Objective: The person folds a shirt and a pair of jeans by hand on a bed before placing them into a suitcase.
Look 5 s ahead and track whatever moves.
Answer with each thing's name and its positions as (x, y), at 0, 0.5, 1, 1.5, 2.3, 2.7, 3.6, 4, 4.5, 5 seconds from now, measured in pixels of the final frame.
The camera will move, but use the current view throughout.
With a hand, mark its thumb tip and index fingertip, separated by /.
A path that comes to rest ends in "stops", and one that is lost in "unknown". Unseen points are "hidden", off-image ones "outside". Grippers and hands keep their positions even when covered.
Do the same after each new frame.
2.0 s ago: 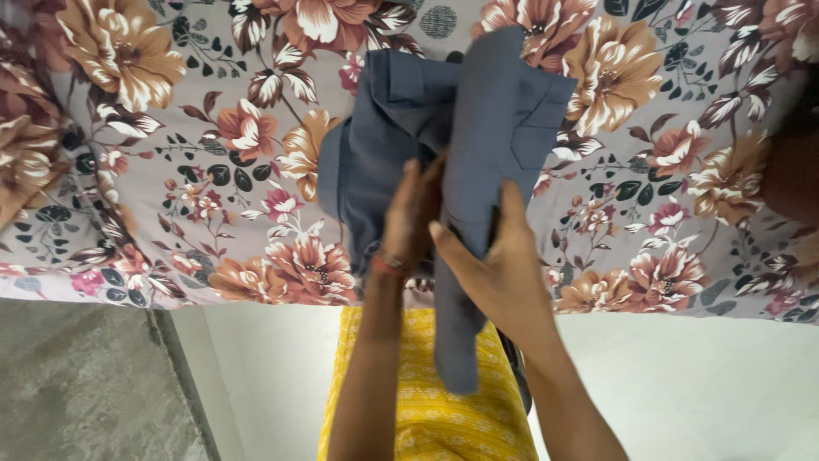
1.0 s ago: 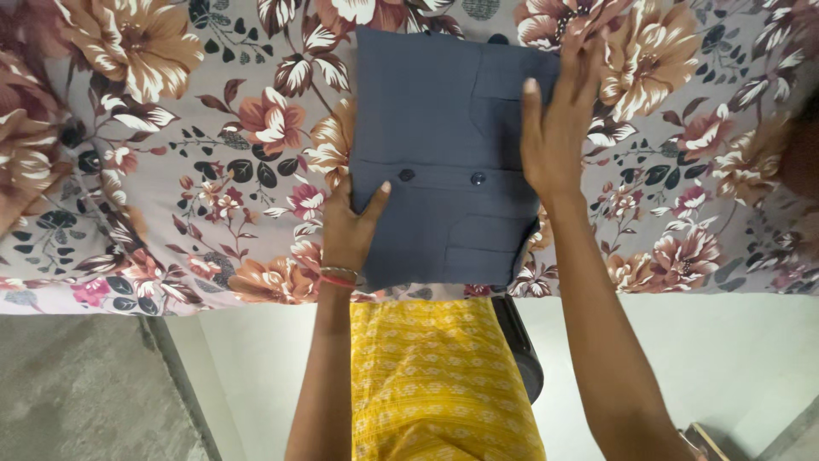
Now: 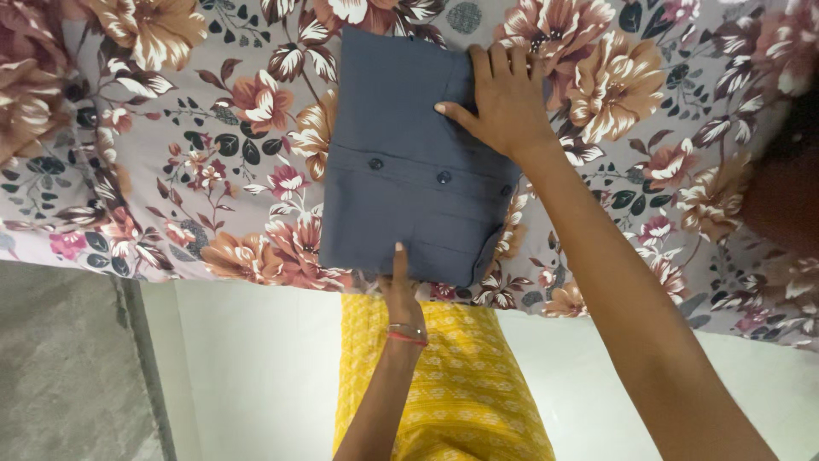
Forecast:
slate-blue buttoned shirt: (422, 160) (435, 203) (443, 271) (526, 279) outside outside outside outside outside outside
left hand: (397, 250)/(389, 256) (364, 240)/(359, 226) (349, 277)/(352, 262) (417, 238)/(395, 216) outside/(800, 386) outside outside outside outside outside
right hand: (440, 108)/(482, 47) (517, 202)/(526, 180) (529, 309)/(532, 277) (654, 426)/(658, 372) outside outside outside outside outside outside

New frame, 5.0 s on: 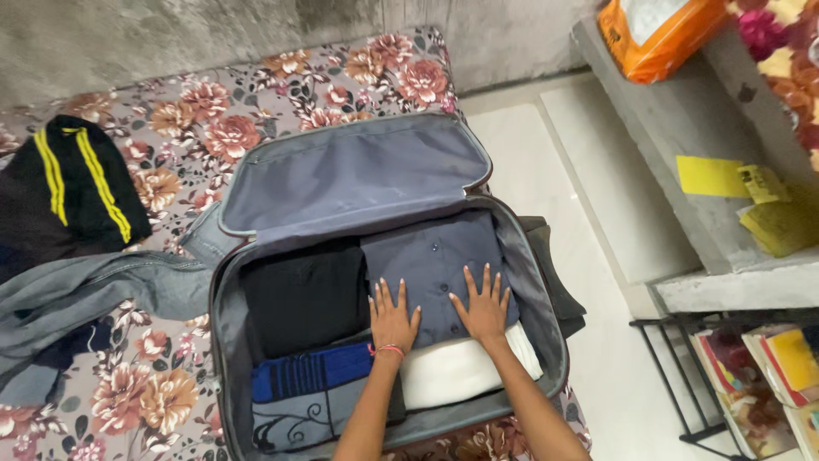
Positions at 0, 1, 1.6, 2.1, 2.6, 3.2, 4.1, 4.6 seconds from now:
slate-blue buttoned shirt: (438, 271) (471, 235) stops
left hand: (419, 308)/(400, 279) outside outside outside outside outside outside outside
right hand: (452, 297)/(469, 269) outside/(306, 458) outside outside outside outside outside outside

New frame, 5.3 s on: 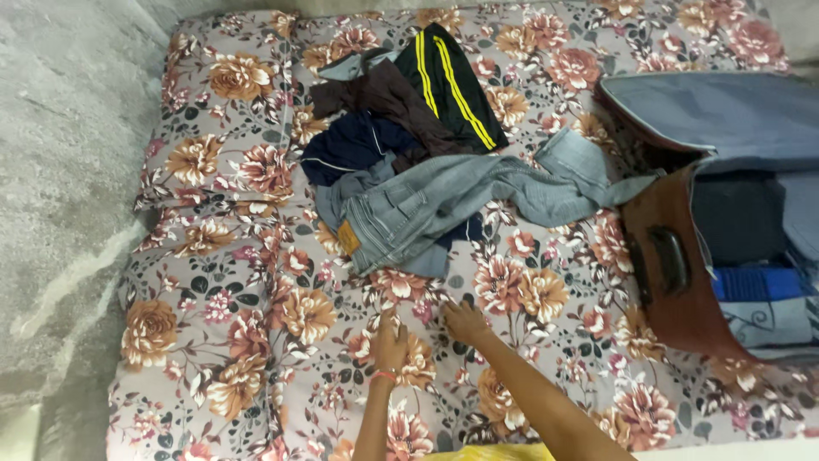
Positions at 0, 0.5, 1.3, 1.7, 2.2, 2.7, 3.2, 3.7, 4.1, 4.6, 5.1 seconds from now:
faded grey-blue jeans: (454, 190) (461, 193) (491, 255) (499, 281) (513, 295) stops
left hand: (403, 328)/(393, 310) (400, 318)/(391, 302) (410, 325)/(394, 315) (404, 337)/(397, 330) (471, 417)/(479, 393) (462, 414)/(470, 391) (460, 414)/(466, 392) (459, 411)/(467, 391) (459, 410)/(464, 387) (453, 411)/(463, 394) (450, 413)/(461, 398)
right hand: (448, 325)/(442, 306) (426, 258)/(410, 231) (466, 334)/(457, 321) (489, 371)/(477, 353) (504, 338)/(502, 342) (481, 358)/(488, 352) (481, 359)/(486, 353) (478, 356)/(485, 350) (476, 357)/(482, 352) (478, 365)/(483, 357) (483, 365)/(492, 354)

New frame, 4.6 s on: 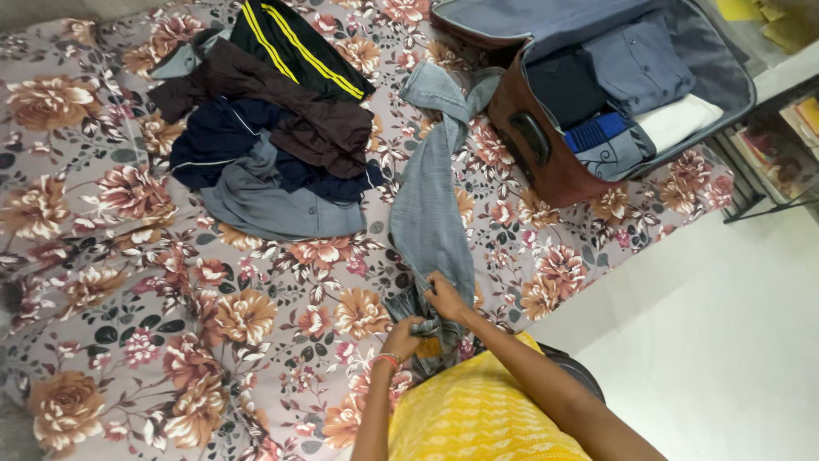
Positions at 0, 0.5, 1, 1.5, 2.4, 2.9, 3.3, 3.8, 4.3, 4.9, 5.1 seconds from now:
faded grey-blue jeans: (430, 220) (433, 222) (429, 217) (427, 217) (432, 217) (435, 179) (422, 212) (423, 225) (430, 227) stops
left hand: (420, 339)/(423, 321) (419, 342)/(422, 325) (419, 345)/(423, 328) (429, 340)/(427, 327) (414, 317)/(410, 304) (388, 247)/(388, 239) (378, 289)/(360, 300) (385, 293)/(367, 305) (378, 311)/(371, 318) (380, 307)/(370, 314) (379, 306)/(365, 314)
right hand: (426, 291)/(428, 282) (430, 290)/(433, 278) (427, 289)/(429, 275) (430, 289)/(431, 277) (457, 264)/(459, 261) (471, 242)/(459, 236) (460, 240)/(467, 230) (465, 223)/(463, 220) (481, 233)/(475, 224) (485, 233)/(478, 229) (488, 228)/(479, 223)

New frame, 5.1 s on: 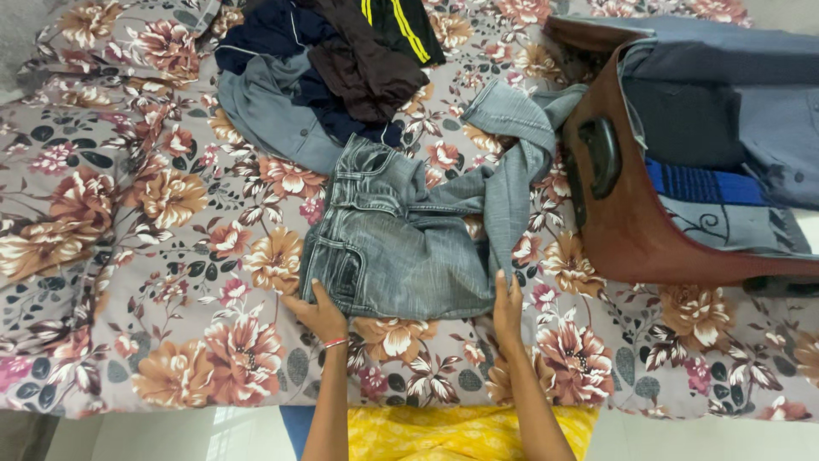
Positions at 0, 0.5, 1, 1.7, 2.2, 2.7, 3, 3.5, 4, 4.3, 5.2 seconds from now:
faded grey-blue jeans: (429, 230) (428, 233) (428, 231) (439, 239) (432, 233) (340, 226) (329, 236) (350, 239) (362, 241) (363, 237) (367, 243)
left hand: (314, 282)/(297, 284) (314, 283)/(295, 285) (309, 280)/(293, 275) (416, 313)/(414, 297) (414, 333)/(415, 315) (202, 313)/(198, 305) (226, 309)/(198, 314) (302, 308)/(286, 311) (383, 299)/(387, 317) (383, 300)/(379, 320) (379, 302)/(388, 315)
right hand: (503, 274)/(501, 270) (509, 274)/(498, 296) (507, 276)/(495, 297) (466, 275)/(485, 263) (420, 228)/(433, 216) (252, 169)/(275, 149) (320, 237)/(323, 217) (403, 273)/(420, 251) (434, 280)/(454, 258) (467, 252)/(478, 225) (452, 276)/(471, 255)

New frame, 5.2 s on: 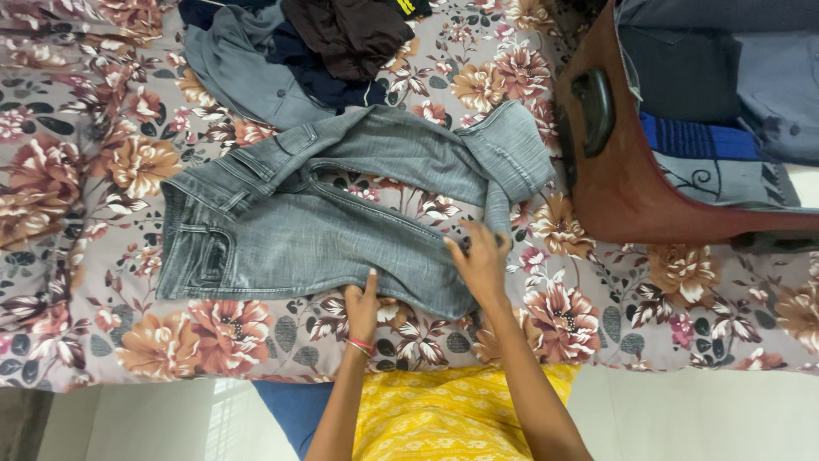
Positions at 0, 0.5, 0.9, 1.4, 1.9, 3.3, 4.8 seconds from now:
faded grey-blue jeans: (358, 211) (348, 203) (325, 197) (337, 215) (336, 218) (349, 230) (357, 219)
left hand: (373, 271)/(382, 285) (276, 266)/(285, 273) (262, 266)/(256, 270) (289, 271)/(275, 267) (289, 270)/(270, 266) (221, 274)/(207, 267) (349, 177)/(340, 169)
right hand: (446, 243)/(466, 222) (382, 194)/(391, 182) (416, 215)/(403, 185) (457, 269)/(461, 261) (488, 230)/(489, 217) (541, 267)/(546, 256) (506, 211)/(516, 202)

